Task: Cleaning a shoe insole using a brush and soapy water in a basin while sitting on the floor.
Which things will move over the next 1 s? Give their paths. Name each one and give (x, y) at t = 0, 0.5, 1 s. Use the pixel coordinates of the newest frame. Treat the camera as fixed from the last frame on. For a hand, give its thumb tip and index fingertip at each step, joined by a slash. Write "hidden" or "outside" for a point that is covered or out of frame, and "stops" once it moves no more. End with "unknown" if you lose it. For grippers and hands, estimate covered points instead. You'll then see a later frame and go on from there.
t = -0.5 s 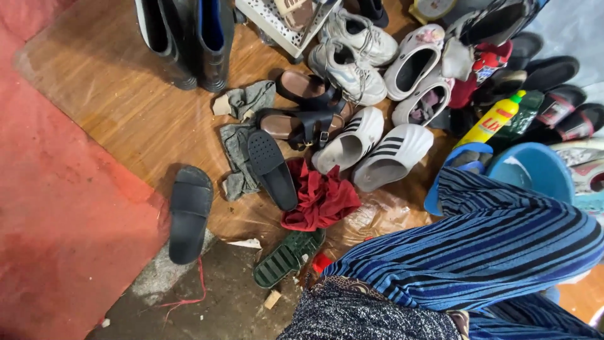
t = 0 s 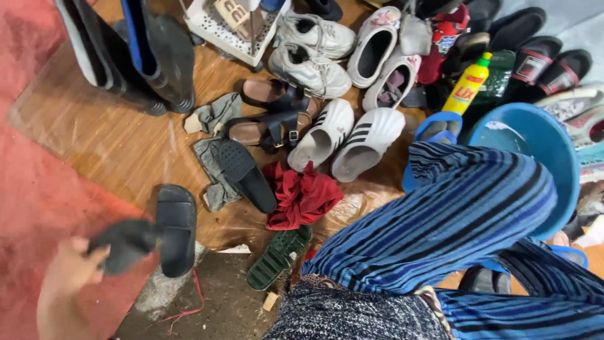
black slide sandal: (123, 245) (330, 115) outside
left hand: (105, 251)/(99, 257) (315, 105)/(318, 100) outside

